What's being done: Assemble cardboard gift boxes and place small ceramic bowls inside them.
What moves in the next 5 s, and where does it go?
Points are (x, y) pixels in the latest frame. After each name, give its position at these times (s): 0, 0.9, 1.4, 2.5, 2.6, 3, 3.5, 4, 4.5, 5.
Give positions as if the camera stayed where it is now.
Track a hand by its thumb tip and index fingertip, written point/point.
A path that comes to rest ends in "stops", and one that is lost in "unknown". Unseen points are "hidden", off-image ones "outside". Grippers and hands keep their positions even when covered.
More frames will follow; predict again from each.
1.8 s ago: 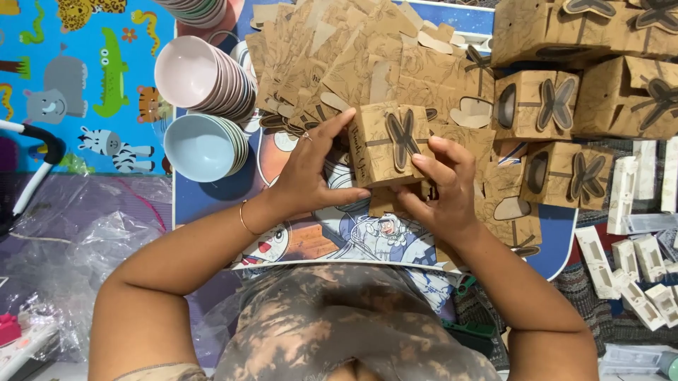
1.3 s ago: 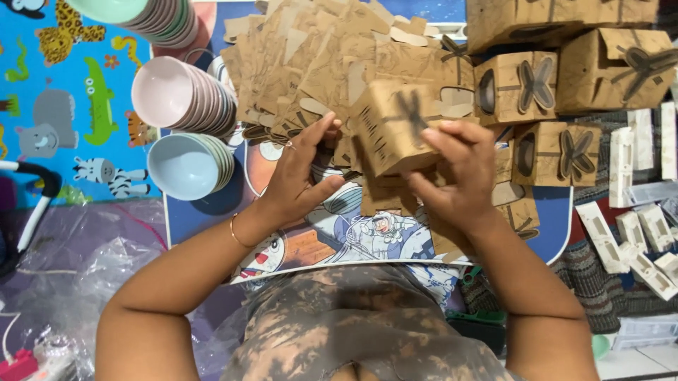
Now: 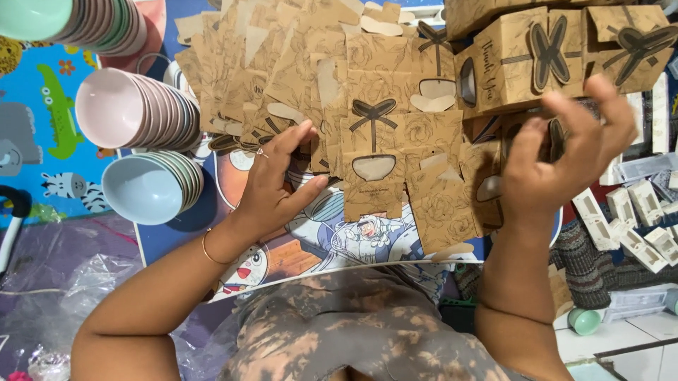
foldable kraft gift box blank with window: (453, 199) (453, 199) (420, 215) (383, 203) (379, 207) (378, 215) (379, 212) (381, 211) (380, 212) (381, 199)
left hand: (323, 178)/(306, 125) (316, 177)/(304, 124) (314, 181)/(305, 132) (320, 181)/(314, 138) (321, 181)/(315, 139) (325, 186)/(320, 147) (322, 179)/(319, 140) (324, 177)/(321, 138) (323, 183)/(318, 145) (321, 182)/(323, 157)
right hand: (543, 118)/(552, 99) (418, 201)/(419, 168) (423, 181)/(420, 169) (432, 143)/(443, 134) (418, 145)/(426, 137) (413, 149)/(414, 144) (412, 141)/(413, 135) (411, 138)/(412, 133) (414, 141)/(413, 134) (431, 145)/(442, 124)

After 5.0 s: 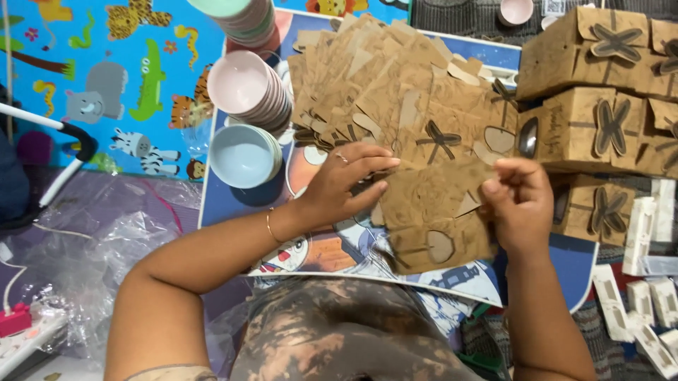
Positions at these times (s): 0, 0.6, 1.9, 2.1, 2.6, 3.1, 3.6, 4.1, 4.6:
foldable kraft gift box blank with window: (438, 215) (425, 220) (441, 172) (439, 183) (442, 189) (442, 184) (429, 180) (428, 173) (428, 174)
left hand: (389, 185)/(398, 163) (386, 197)/(389, 193) (358, 174)/(368, 173) (356, 171)/(366, 177) (365, 177)/(366, 182) (369, 176)/(347, 192) (376, 180)/(354, 193) (382, 180)/(358, 192) (380, 180)/(359, 190)
right hand: (488, 181)/(502, 165) (456, 196)/(473, 169) (496, 188)/(487, 185) (499, 184)/(490, 181) (498, 182)/(492, 183) (494, 178)/(541, 150) (454, 180)/(476, 147) (445, 177)/(466, 136) (441, 183)/(462, 141)

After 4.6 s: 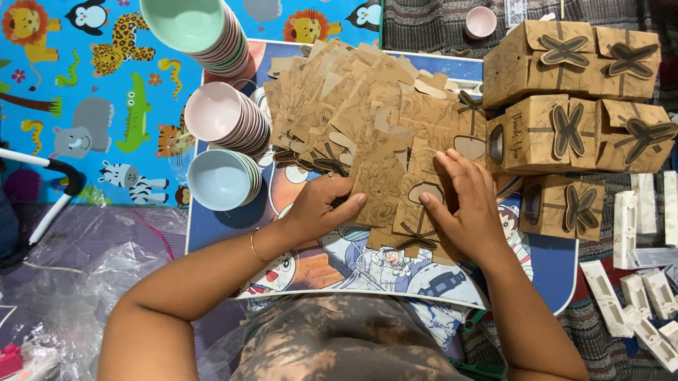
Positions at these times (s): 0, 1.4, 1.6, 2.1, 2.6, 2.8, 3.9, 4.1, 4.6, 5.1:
foldable kraft gift box blank with window: (410, 188) (402, 193) (402, 193) (402, 193) (402, 193) (402, 193) (409, 203) (409, 203) (407, 199) (409, 195)
left hand: (365, 197)/(346, 208) (369, 248)/(336, 158) (370, 247)/(337, 158) (371, 246)/(337, 158) (371, 247)/(337, 158) (371, 247)/(337, 158) (375, 233)/(387, 193) (376, 233)/(387, 196) (368, 218)/(372, 162) (376, 224)/(372, 163)
right hand: (424, 196)/(440, 154) (418, 241)/(495, 170) (418, 239)/(490, 170) (417, 238)/(484, 169) (414, 236)/(480, 171) (415, 236)/(481, 171) (414, 206)/(436, 155) (413, 206)/(439, 155) (445, 184)/(451, 168) (434, 189)/(451, 158)

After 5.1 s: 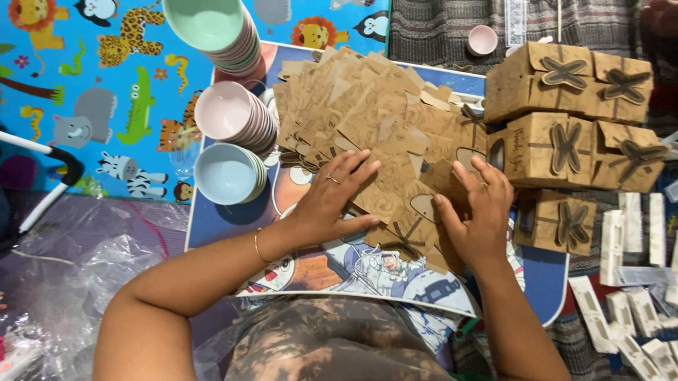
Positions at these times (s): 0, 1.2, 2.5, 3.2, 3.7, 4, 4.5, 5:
foldable kraft gift box blank with window: (413, 199) (405, 220) (409, 226) (422, 253) (435, 226) (429, 220) (410, 219) (393, 226)
left hand: (378, 226)/(379, 165) (349, 327)/(392, 334) (378, 335)/(419, 314) (440, 242)/(467, 180) (433, 221)/(473, 159) (413, 278)/(432, 181) (382, 245)/(388, 173) (377, 231)/(387, 176)
right hand: (437, 195)/(456, 165) (446, 199)/(450, 197) (451, 198)/(456, 195) (445, 208)/(450, 201) (488, 212)/(495, 212) (472, 244)/(474, 241) (455, 238)/(439, 225) (440, 235)/(417, 234)

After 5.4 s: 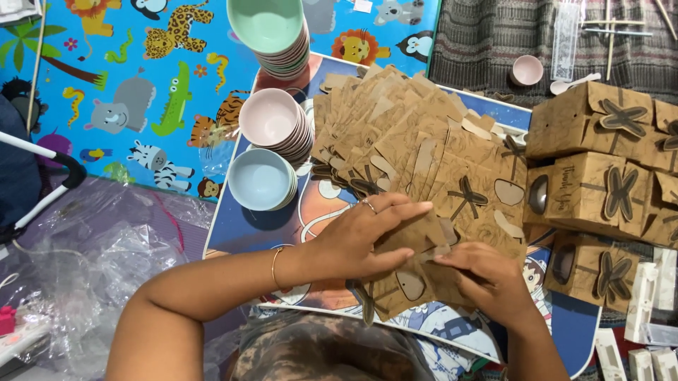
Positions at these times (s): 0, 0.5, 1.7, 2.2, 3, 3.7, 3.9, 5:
foldable kraft gift box blank with window: (415, 267) (428, 268) (426, 256) (424, 242) (430, 244) (440, 252) (436, 251) (446, 260)
left hand: (408, 254)/(427, 204) (415, 314)/(435, 219) (412, 272)/(429, 194) (404, 260)/(424, 172) (406, 270)/(423, 178) (399, 288)/(415, 196) (391, 282)/(413, 194) (403, 272)/(429, 265)
right hand: (455, 270)/(440, 257) (462, 273)/(459, 264) (474, 302)/(447, 261) (486, 319)/(473, 255) (467, 281)/(481, 263) (440, 309)/(503, 231) (437, 304)/(501, 230) (468, 291)/(488, 271)

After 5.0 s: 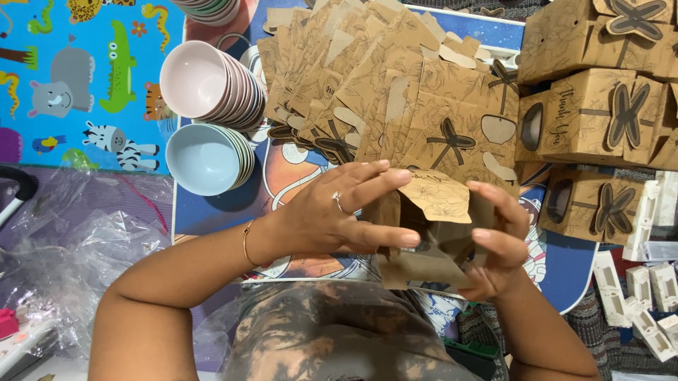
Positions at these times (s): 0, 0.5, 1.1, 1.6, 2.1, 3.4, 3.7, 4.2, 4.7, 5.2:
foldable kraft gift box blank with window: (432, 228) (439, 228) (421, 213) (412, 216) (414, 221) (408, 217) (423, 227) (415, 217) (406, 219) (397, 226)
left hand: (386, 245)/(413, 238) (383, 237)/(387, 211) (387, 232)/(381, 193) (387, 232)/(368, 189) (381, 237)/(369, 185) (364, 206)/(367, 187) (362, 229)/(377, 215) (359, 203)/(377, 181) (359, 207)/(375, 196) (358, 201)/(375, 194)
right hand: (459, 257)/(479, 236) (508, 263)/(508, 235) (477, 228)/(479, 221) (469, 234)/(471, 222) (470, 244)/(455, 233) (463, 207)/(467, 196) (479, 202)/(489, 193) (474, 206)/(475, 188) (450, 209)/(441, 202) (430, 218)/(424, 221)

